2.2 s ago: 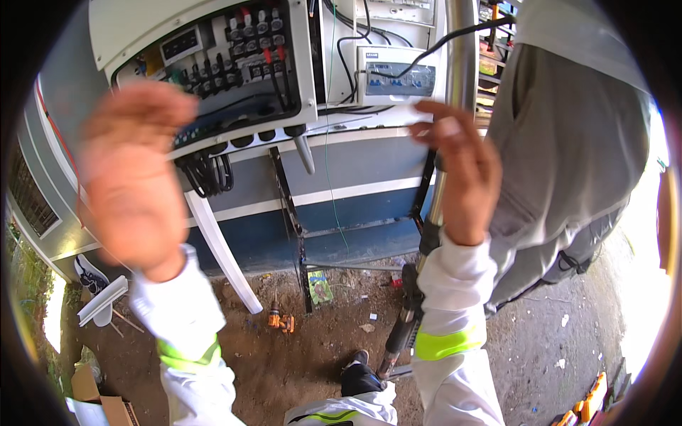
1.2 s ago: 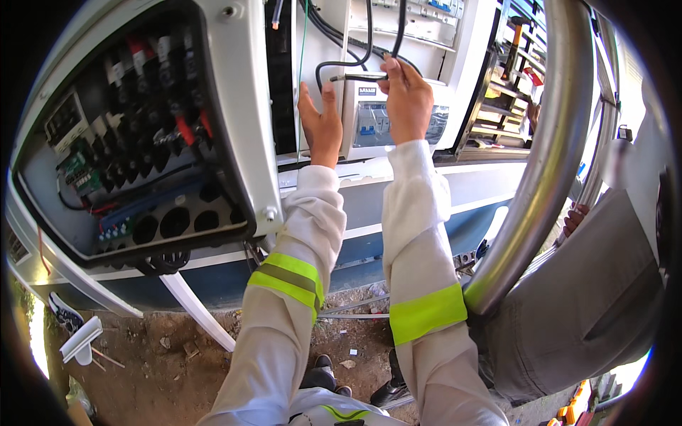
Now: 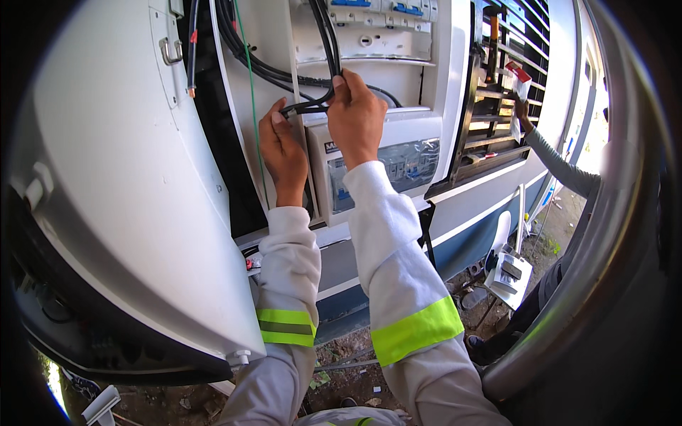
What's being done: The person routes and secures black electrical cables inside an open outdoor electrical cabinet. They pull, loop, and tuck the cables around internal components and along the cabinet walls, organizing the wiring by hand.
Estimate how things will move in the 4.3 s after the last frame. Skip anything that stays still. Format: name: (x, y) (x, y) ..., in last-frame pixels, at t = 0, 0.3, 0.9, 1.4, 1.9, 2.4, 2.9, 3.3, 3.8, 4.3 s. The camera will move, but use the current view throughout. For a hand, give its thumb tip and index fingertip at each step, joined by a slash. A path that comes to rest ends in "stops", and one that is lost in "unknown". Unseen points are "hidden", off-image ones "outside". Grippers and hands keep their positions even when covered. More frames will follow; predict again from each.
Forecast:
black electrical cable: (327, 104) (330, 108) (337, 108) (328, 105) (318, 108) (320, 109) (347, 127) (356, 147) (355, 104) (392, 164)
black electrical cable with tape mark: (322, 98) (325, 97) (324, 97) (326, 98) (323, 103) (337, 109) (355, 129) (361, 132) (338, 73) (294, 77)
left hand: (277, 115)/(285, 106) (279, 112)/(287, 106) (286, 100)/(292, 111) (288, 102)/(295, 115) (280, 108)/(288, 126) (291, 116)/(294, 135) (306, 121)/(309, 141) (319, 119)/(316, 128) (346, 65)/(347, 90) (304, 72)/(280, 57)
right hand: (339, 79)/(338, 75) (341, 80)/(337, 81) (342, 77)/(336, 79) (343, 80)/(338, 89) (333, 68)/(328, 71) outside outside outside outside (404, 7)/(420, 22)

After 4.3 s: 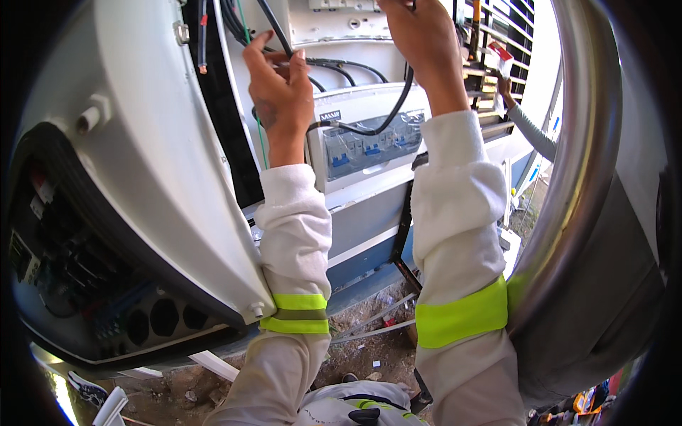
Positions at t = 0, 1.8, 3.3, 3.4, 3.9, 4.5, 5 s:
black electrical cable: (384, 126) (358, 272) (369, 219) (369, 217) (368, 213) (363, 216) (361, 213)
black electrical cable with tape mark: (292, 58) (296, 95) stops
left hand: (301, 53)/(279, 41) (383, 271)/(358, 270) (405, 236)/(402, 224) (410, 230)/(407, 218) (407, 227)/(407, 215) (399, 228)/(394, 232) (412, 221)/(394, 229)
right hand: outside/(404, 8) (330, 110)/(343, 121) (330, 61)/(332, 67) (327, 57)/(331, 64) (312, 42)/(319, 41) (304, 42)/(321, 38) (330, 58)/(320, 33)

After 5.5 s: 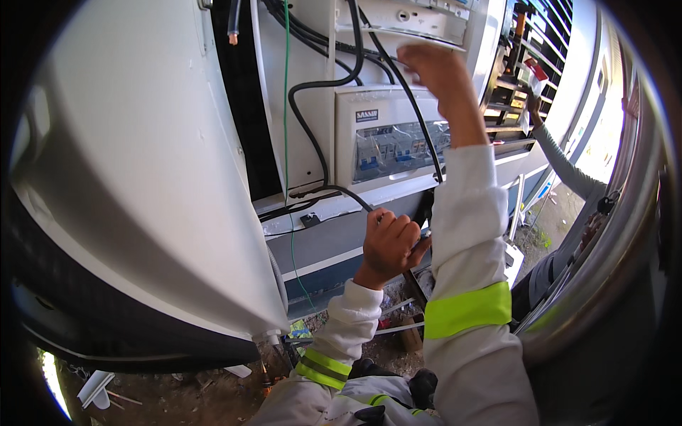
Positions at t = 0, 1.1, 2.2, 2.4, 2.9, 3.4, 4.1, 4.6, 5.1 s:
black electrical cable: (435, 165) (391, 78) (430, 149) (430, 168) (415, 116) (371, 58) (372, 57) (369, 51) (365, 49)
black electrical cable with tape mark: (332, 83) (332, 83) (332, 83) (332, 83) (332, 83) (332, 83) (324, 70) (325, 62) (331, 73)
left hand: (429, 236)/(410, 240) (391, 10)/(379, 22) outside outside outside unknown
right hand: (397, 52)/(394, 52) (383, 75)/(378, 72) (374, 54)/(389, 60) (442, 154)/(443, 159) (406, 119)/(396, 125) (355, 55)/(356, 64) (343, 61)/(353, 71) (342, 61)/(356, 69) (344, 59)/(359, 72)

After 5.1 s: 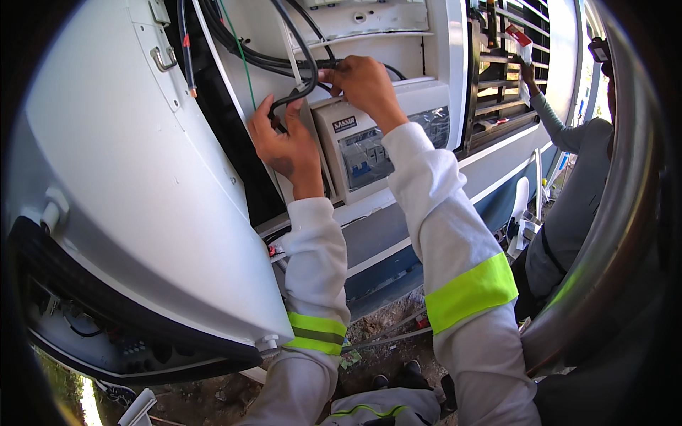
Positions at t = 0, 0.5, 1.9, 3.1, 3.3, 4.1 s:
black electrical cable: (330, 60) (329, 77) (373, 92) (369, 203) (384, 194) (429, 132)
black electrical cable with tape mark: (303, 92) (316, 96) (331, 83) stops
left hand: (297, 97)/(272, 98) (295, 103)/(282, 98) (391, 109)/(376, 116) (417, 213)/(406, 209) (425, 203)/(414, 193) (432, 187)/(418, 183)
right hand: (314, 74)/(334, 82) (315, 16)/(324, 17) outside (366, 92)/(377, 92) (365, 80)/(373, 86) (358, 76)/(342, 67)

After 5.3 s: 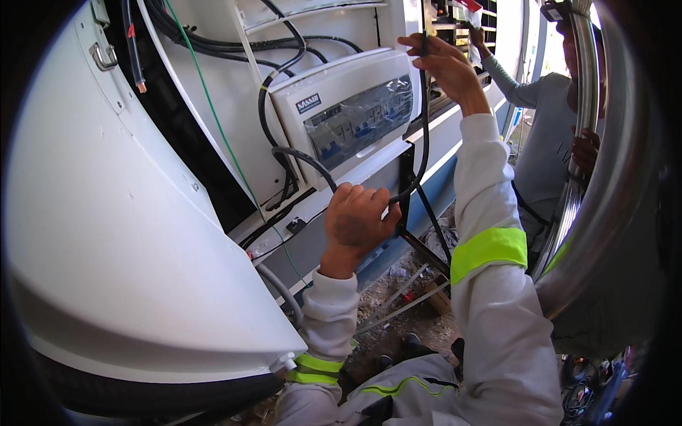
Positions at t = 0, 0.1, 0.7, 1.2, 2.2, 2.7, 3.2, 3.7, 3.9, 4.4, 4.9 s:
black electrical cable: (420, 176) (424, 177) (404, 115) (355, 168) (322, 58) (321, 55) (323, 56) (321, 54) (313, 53) (333, 129) (319, 124)
black electrical cable with tape mark: (290, 64) (290, 64) (290, 64) (290, 64) (290, 64) outside (265, 5) (295, 33) (294, 43) (284, 61) (259, 89)
left hand: (396, 201)/(379, 209) (396, 203)/(377, 212) (404, 174)/(384, 189) (400, 158)/(390, 168) (279, 34)/(268, 28) outside outside (292, 4)/outside outside outside (226, 2)/outside
right hand: (417, 61)/(409, 38) (421, 64)/(415, 38) (337, 47)/(311, 24) (317, 49)/(310, 37) (323, 66)/(321, 63) (321, 63)/(322, 61) (325, 64)/(322, 60) (319, 65)/(315, 60) (310, 61)/(308, 58) (302, 43)/(302, 39) (283, 64)/(289, 42)

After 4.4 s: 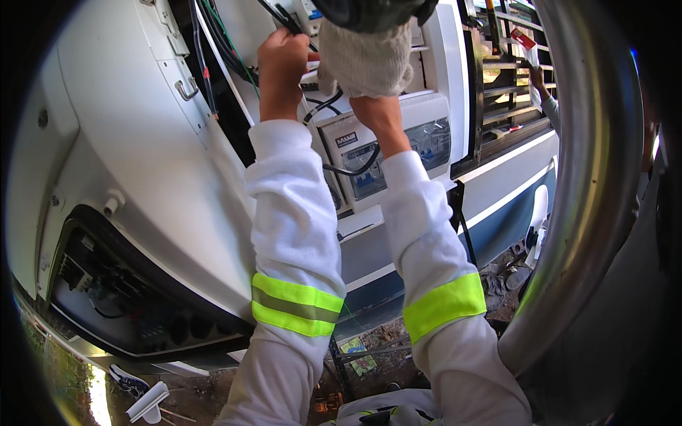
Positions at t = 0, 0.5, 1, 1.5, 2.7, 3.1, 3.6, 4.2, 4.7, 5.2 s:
black electrical cable: (369, 163) (359, 157) (357, 151) (366, 147) (429, 196) (435, 183) (427, 173) (372, 82) (437, 171) (431, 187)
black electrical cable with tape mark: (328, 102) (311, 124) (318, 130) (352, 100) (358, 97) (369, 117) (402, 167) (414, 174) (440, 195) (430, 180)
left hand: (303, 38)/(310, 36) (280, 49)/(286, 45) (316, 150)/(307, 141) (323, 151)/(314, 143) (359, 100)/(352, 112) (370, 126)/(363, 136) (400, 188)/(391, 198) (405, 218)/(402, 206) (427, 253)/(424, 249) (372, 196)/(352, 173)
right hand: (350, 84)/(352, 79) (337, 99)/(343, 80) (360, 54)/(354, 74) (358, 64)/(355, 82) (422, 190)/(419, 188) (438, 159)/(436, 156) (365, 89)/(380, 77) (361, 96)/(369, 92) (388, 130)/(398, 127) (394, 151)/(397, 141)

